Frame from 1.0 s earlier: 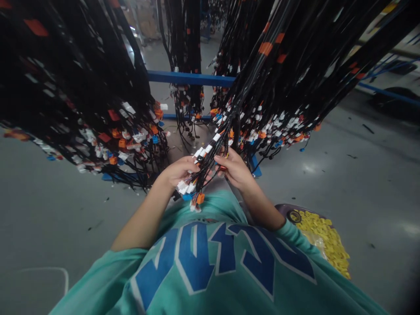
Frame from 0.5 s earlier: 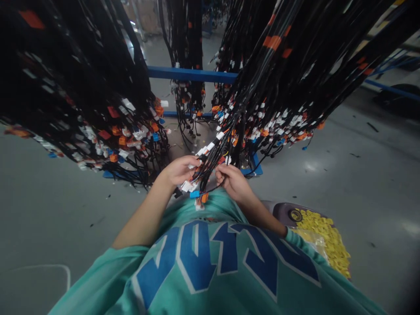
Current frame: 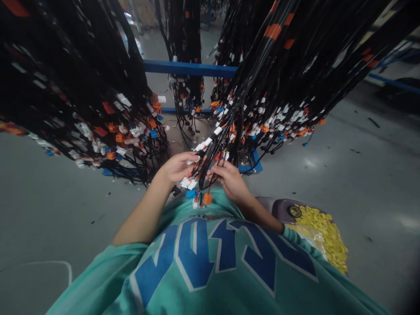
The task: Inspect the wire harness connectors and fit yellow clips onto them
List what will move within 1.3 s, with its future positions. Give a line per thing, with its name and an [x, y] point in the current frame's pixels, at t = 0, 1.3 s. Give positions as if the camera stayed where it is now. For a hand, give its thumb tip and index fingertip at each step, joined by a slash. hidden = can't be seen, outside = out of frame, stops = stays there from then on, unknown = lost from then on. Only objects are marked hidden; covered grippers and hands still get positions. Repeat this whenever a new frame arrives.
left hand: [199, 159]/[204, 159] [205, 172]/[206, 169]
right hand: [212, 168]/[216, 170] [212, 164]/[211, 162]

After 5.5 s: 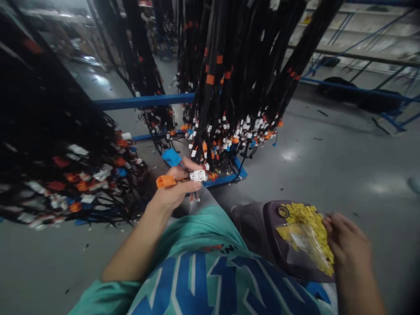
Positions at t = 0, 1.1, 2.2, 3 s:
black wire harness with colored connectors: [196, 164] [187, 178] [193, 180] [202, 170]
left hand: [202, 184]/[199, 172] [205, 202]/[194, 195] [206, 206]/[206, 198] [217, 189]/[218, 180]
right hand: [332, 216]/[334, 217] [201, 198]/[201, 199] [204, 201]/[205, 187] [225, 183]/[224, 180]

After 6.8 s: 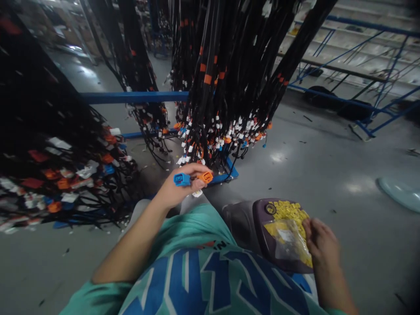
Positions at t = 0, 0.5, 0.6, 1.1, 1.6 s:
black wire harness with colored connectors: [194, 161] [197, 167] [198, 167] [199, 170] [198, 171]
small yellow clip: hidden [229, 189] [222, 191] [216, 190] hidden
left hand: [206, 184]/[208, 173] [211, 191]/[213, 182] [211, 192]/[215, 183] [215, 195]/[217, 187] [217, 200]/[219, 192]
right hand: [311, 219]/[313, 224] [230, 190]/[230, 190] [222, 190]/[222, 192] [217, 192]/[218, 193] [218, 196]/[218, 183]

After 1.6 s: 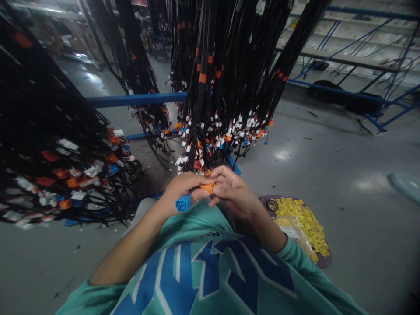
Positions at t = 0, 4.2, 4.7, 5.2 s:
black wire harness with colored connectors: [194, 166] [191, 156] [193, 161] [196, 161]
small yellow clip: hidden hidden [276, 183] [231, 181]
left hand: [212, 193]/[215, 186] [205, 176]/[206, 173] [212, 182]/[215, 174] [213, 187]/[216, 178]

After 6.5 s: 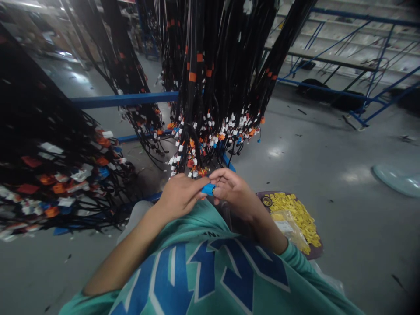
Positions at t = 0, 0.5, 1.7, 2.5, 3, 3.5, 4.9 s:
black wire harness with colored connectors: [188, 164] [188, 167] [152, 166] [17, 165] hidden hidden hidden
small yellow clip: hidden hidden [145, 170] outside hidden hidden hidden
left hand: [207, 194]/[209, 183] [209, 197]/[211, 187] [147, 160]/[154, 159] outside unknown
right hand: [211, 190]/[211, 180] [216, 194]/[213, 185] [198, 189]/[198, 185] [185, 146]/[182, 136] [82, 105]/[39, 90] outside [193, 180]/[191, 178]

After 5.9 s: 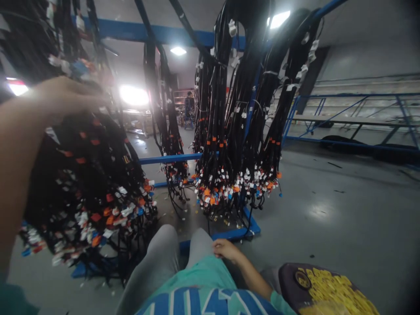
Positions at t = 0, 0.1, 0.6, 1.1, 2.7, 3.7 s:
black wire harness with orange and white connectors: hidden hidden hidden [213, 185] [215, 197] [212, 198]
left hand: [116, 113]/[105, 111] [119, 127]/[111, 125] [135, 173]/[135, 167] [174, 199]/[174, 200] unknown
right hand: [214, 252]/[213, 250] [214, 254]/[213, 251] [218, 249]/[217, 247] [223, 215]/[222, 214] [212, 195]/[213, 193] [211, 193]/[211, 193]

